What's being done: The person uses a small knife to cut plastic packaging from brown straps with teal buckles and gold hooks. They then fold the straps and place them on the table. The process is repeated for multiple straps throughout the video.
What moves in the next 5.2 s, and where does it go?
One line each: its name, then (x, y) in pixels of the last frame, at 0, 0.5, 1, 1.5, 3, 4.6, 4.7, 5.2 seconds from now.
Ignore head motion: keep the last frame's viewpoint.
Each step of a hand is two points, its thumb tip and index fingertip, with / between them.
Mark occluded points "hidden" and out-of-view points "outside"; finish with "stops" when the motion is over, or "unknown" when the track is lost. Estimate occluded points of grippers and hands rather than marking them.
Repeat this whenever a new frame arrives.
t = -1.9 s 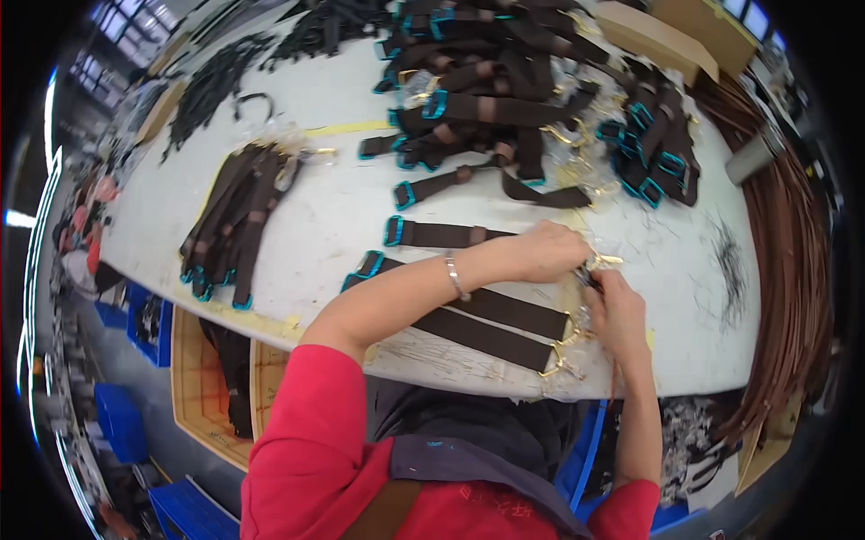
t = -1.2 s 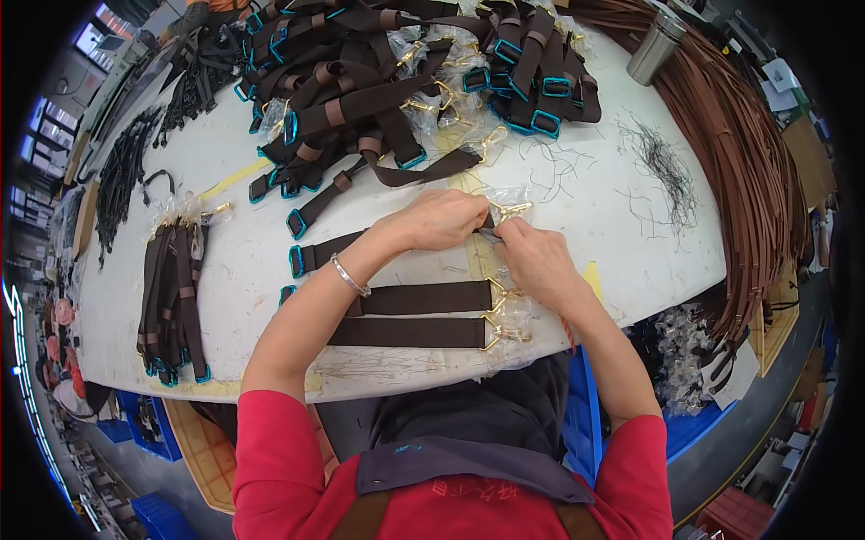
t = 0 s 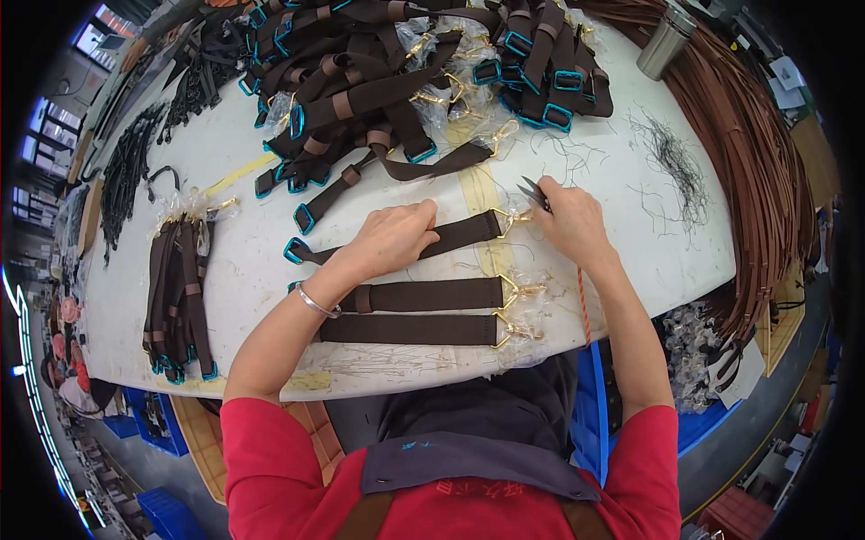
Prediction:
small thread snips with orange cord: (539, 197) (539, 210) (507, 245) (503, 243) (507, 214) stops
left hand: (432, 238)/(420, 228) (482, 251)/(469, 234) (482, 229)/(475, 229) (484, 229)/(478, 230) (481, 192)/(474, 200) (477, 179)/(477, 189) stops
right hand: (534, 208)/(542, 200) (530, 221)/(539, 205) (522, 256)/(528, 247) (524, 259)/(524, 250) (513, 226)/(527, 211) (512, 219)/(517, 213) (513, 220)/(517, 214) (507, 223)/(513, 216)

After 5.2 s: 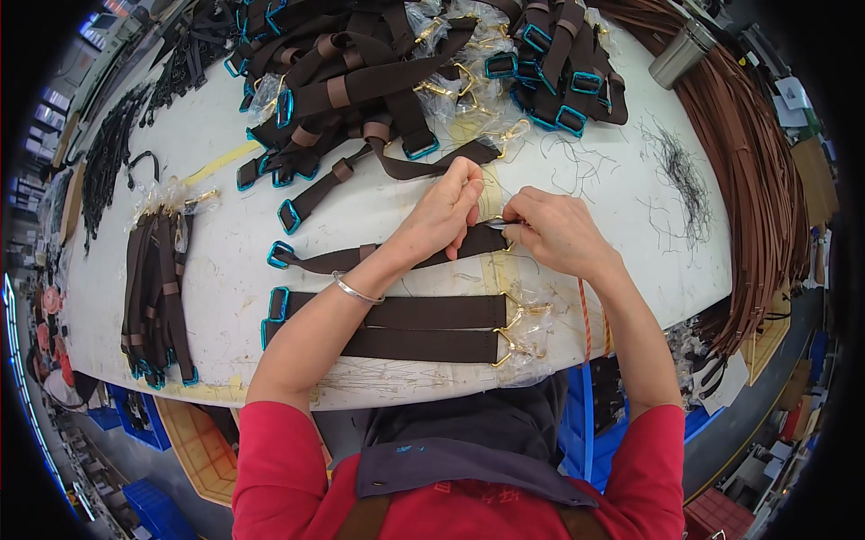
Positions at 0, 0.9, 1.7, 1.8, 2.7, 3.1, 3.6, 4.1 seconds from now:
small thread snips with orange cord: (507, 221) (500, 221) (496, 224) (496, 224) (499, 223) (536, 212) (521, 223) (626, 179)
right hand: (511, 231)/(518, 224) (506, 233)/(513, 224) (504, 233)/(513, 223) (505, 235)/(513, 223) (506, 232)/(514, 222) (527, 230)/(539, 207) (512, 239)/(525, 218) (605, 190)/(620, 182)

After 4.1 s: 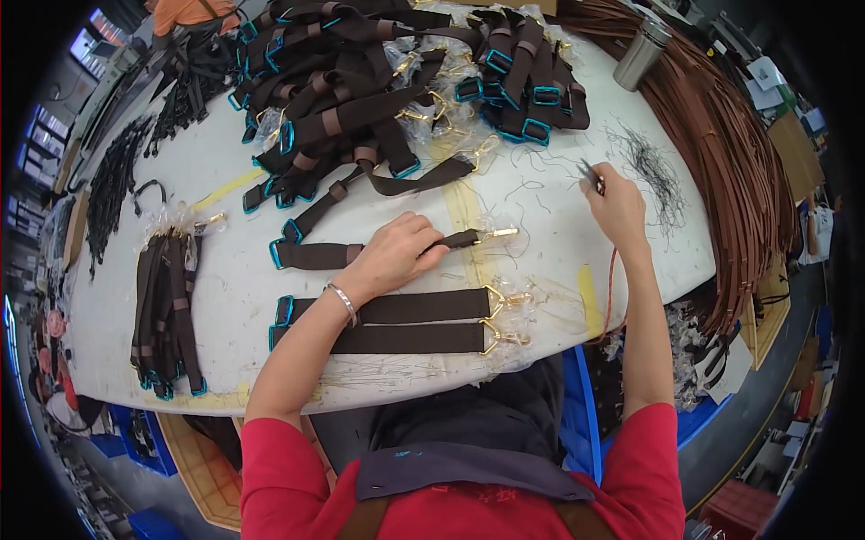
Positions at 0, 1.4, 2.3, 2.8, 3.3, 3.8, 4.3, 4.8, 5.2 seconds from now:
small thread snips with orange cord: (593, 177) (481, 245) (474, 245) (473, 248) (508, 231) (504, 274) (506, 222) (506, 263) (509, 250)
brown strap with teal buckle and gold hook: (385, 252) (373, 255) (374, 253) (374, 252) (374, 251) (367, 250) (371, 251) (361, 270) (368, 311)
right hand: (574, 189)/(588, 181) (492, 253)/(483, 249) (481, 248)/(472, 250) (480, 253)/(472, 249) (482, 253)/(473, 210) (471, 285)/(452, 244) (475, 246)/(467, 230) (499, 281)/(488, 261) (494, 265)/(480, 234)

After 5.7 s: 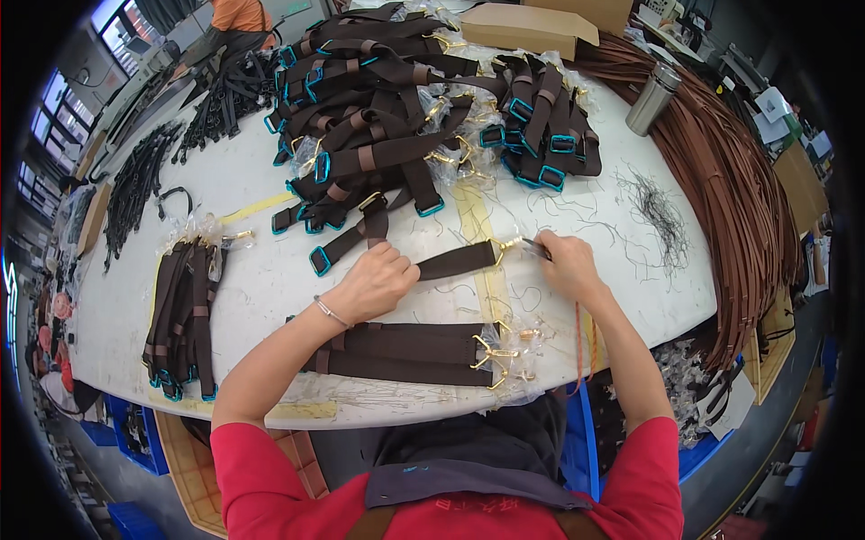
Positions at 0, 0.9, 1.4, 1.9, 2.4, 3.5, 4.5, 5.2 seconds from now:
small thread snips with orange cord: (539, 248) (545, 253) (517, 241) (496, 256) (493, 260) (492, 259) (520, 282) (503, 282)
left hand: (397, 283)/(399, 281) (439, 267)/(425, 262) (472, 263)/(466, 255) (468, 261)/(467, 255) (465, 264)/(466, 257) (461, 252)/(458, 246) (483, 204)/(477, 211) (486, 267)/(483, 262)
right hand: (541, 254)/(539, 246) (538, 262)/(547, 262) (520, 256)/(524, 247) (507, 262)/(502, 253) (505, 264)/(500, 256) (503, 264)/(498, 257) (523, 292)/(526, 275) (505, 294)/(518, 287)

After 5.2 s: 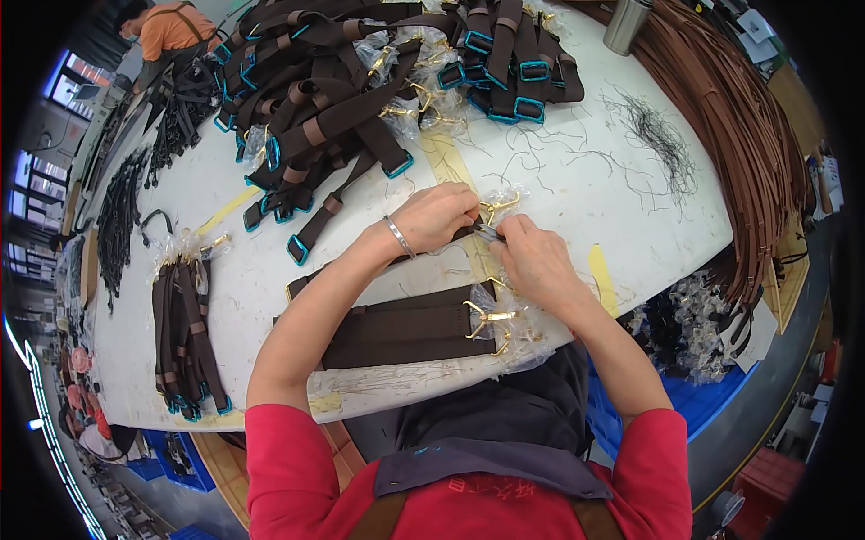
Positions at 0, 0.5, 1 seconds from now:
left hand: (469, 220)/(465, 216) (474, 217)/(469, 214) (455, 230)/(448, 227)

